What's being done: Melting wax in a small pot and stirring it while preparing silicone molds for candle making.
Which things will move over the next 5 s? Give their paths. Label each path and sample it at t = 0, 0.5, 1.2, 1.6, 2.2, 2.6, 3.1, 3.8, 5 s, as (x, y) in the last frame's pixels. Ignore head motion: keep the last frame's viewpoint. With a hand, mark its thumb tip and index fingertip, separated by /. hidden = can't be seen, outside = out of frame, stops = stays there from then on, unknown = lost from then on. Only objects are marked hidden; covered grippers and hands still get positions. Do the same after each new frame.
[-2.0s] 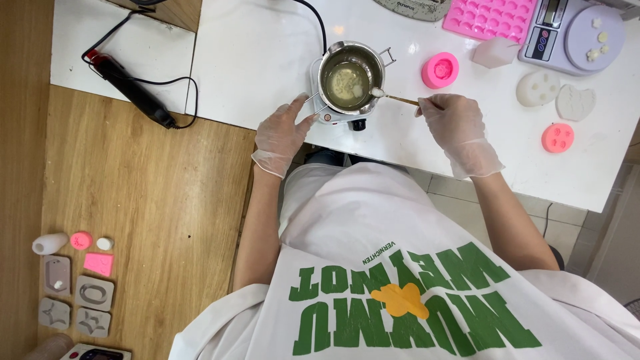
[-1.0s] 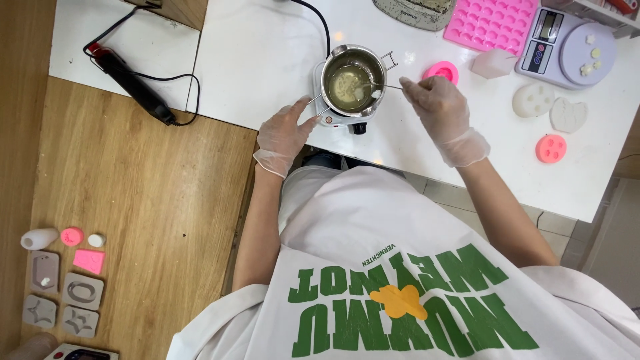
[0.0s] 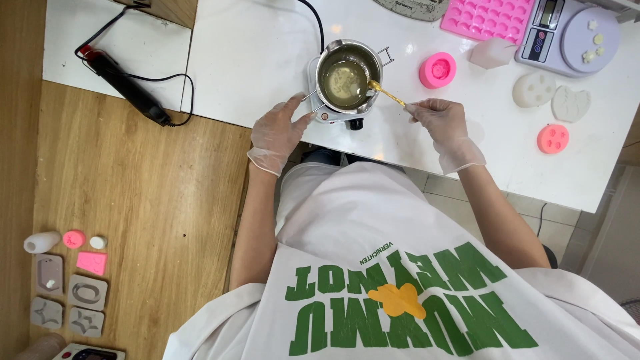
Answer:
small gold metal spoon: (394, 98) (396, 105) (409, 95) (392, 82) (391, 100) (398, 105) (396, 102) (382, 112) (378, 117)
left hand: (312, 117)/(303, 95) (313, 117)/(303, 97) (313, 117)/(304, 96) (316, 116)/(302, 96) (314, 116)/(303, 100) (319, 120)/(310, 110) stops
right hand: (406, 109)/(409, 108) (407, 119)/(409, 118) (429, 94)/(429, 89) (417, 81)/(416, 77) (417, 104)/(416, 108) (417, 118)/(416, 102) (409, 118)/(404, 108) (398, 132)/(391, 117) (387, 138)/(382, 122)

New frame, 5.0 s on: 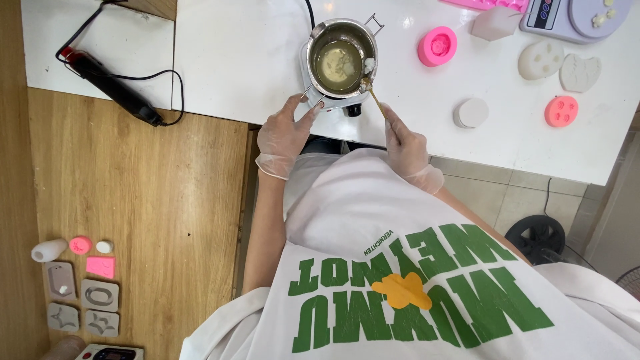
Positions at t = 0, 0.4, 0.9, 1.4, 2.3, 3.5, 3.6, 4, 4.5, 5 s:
small gold metal spoon: (378, 103) (372, 81) (381, 60) (371, 67) (389, 71) (368, 72) (371, 65) (378, 67) (367, 44) (367, 43)
right hand: (389, 125)/(383, 108) (383, 101)/(377, 83) (400, 68)/(396, 61) (387, 65)/(384, 64) (405, 79)/(403, 76) (385, 79)/(384, 75) (389, 72)/(388, 66) (389, 61)/(386, 60) (381, 44)/(376, 36) (382, 45)/(379, 36)

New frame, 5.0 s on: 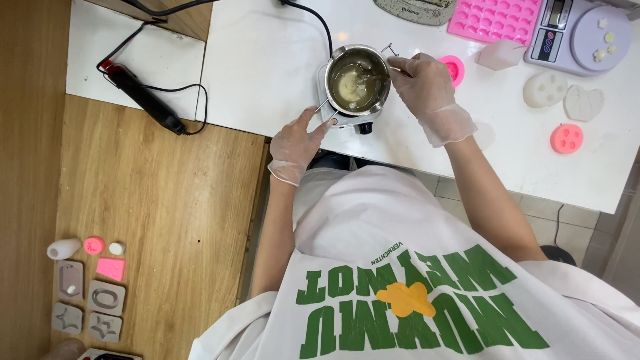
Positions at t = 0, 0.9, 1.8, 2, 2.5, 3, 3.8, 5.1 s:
small gold metal spoon: (380, 69) (377, 66) (370, 64) (375, 61) (372, 58) (378, 66) (390, 76) (376, 94)
right hand: (394, 71)/(391, 63) (387, 58)/(376, 66) (384, 53)/(377, 58) (387, 50)/(379, 54) (386, 46)/(379, 52) (387, 45)/(386, 56) (401, 61)/(396, 71) (402, 114)/(402, 116)

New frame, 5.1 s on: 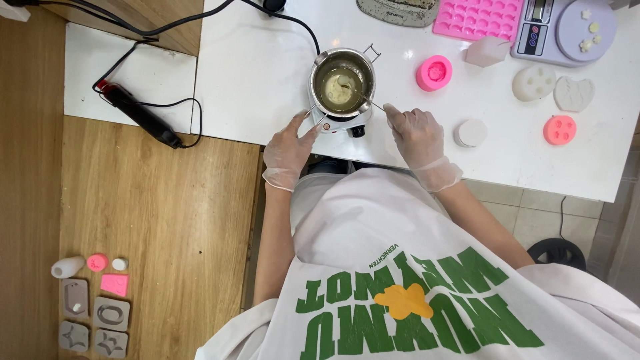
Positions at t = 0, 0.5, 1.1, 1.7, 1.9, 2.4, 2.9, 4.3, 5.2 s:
small gold metal spoon: (367, 99) (371, 100) (375, 102) (377, 110) (402, 113) (391, 108) (383, 115) (365, 88) (369, 75)
right hand: (394, 117)/(393, 119) (396, 119)/(398, 120) (393, 122)/(387, 122) (398, 128)/(390, 129) (424, 134)/(416, 127) (416, 128)/(408, 111) (411, 127)/(400, 117) (367, 66)/(361, 79) (382, 77)/(380, 80)

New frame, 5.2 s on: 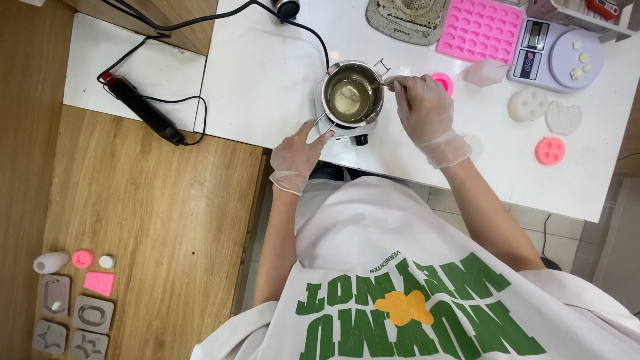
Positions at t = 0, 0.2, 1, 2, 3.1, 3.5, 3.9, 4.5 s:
small gold metal spoon: (381, 84) (376, 106) (374, 100) (376, 96) (373, 105) (378, 110) (378, 101) (384, 99)
left hand: (330, 135)/(314, 124) (330, 135)/(315, 125) (331, 136)/(317, 128) (328, 143)/(316, 125) stops
right hand: (393, 87)/(391, 89) (389, 93)/(389, 97) (386, 92)/(384, 98) (388, 96)/(387, 102) (390, 103)/(394, 112) (394, 100)/(396, 106) (396, 95)/(394, 103) (403, 93)/(399, 103)

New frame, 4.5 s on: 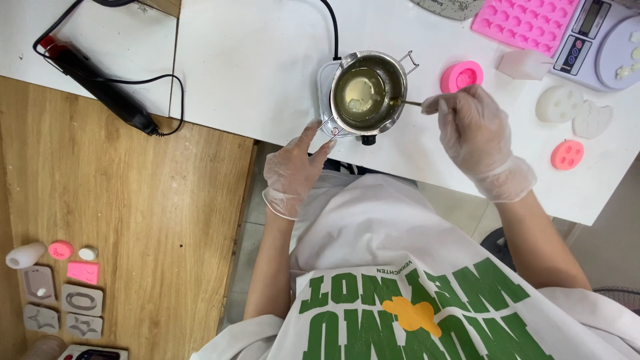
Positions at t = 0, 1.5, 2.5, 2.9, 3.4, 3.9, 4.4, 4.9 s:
small gold metal spoon: (413, 103) (398, 70) (408, 46) (401, 43) (386, 48) (389, 35) (386, 31) (382, 32)
small steel melting pot with wire handle: (368, 93) (397, 86) (397, 86) (397, 86) (373, 51) (368, 43) stops
left hand: (333, 145)/(318, 120) (327, 153)/(286, 106) unknown
right hand: (439, 100)/(431, 110) (418, 67)/(409, 72) (425, 20)/(420, 23) (421, 20)/(415, 35) (397, 33)/(391, 39) (408, 26)/(405, 25) (397, 18)/(397, 20) (394, 20)/(394, 14)

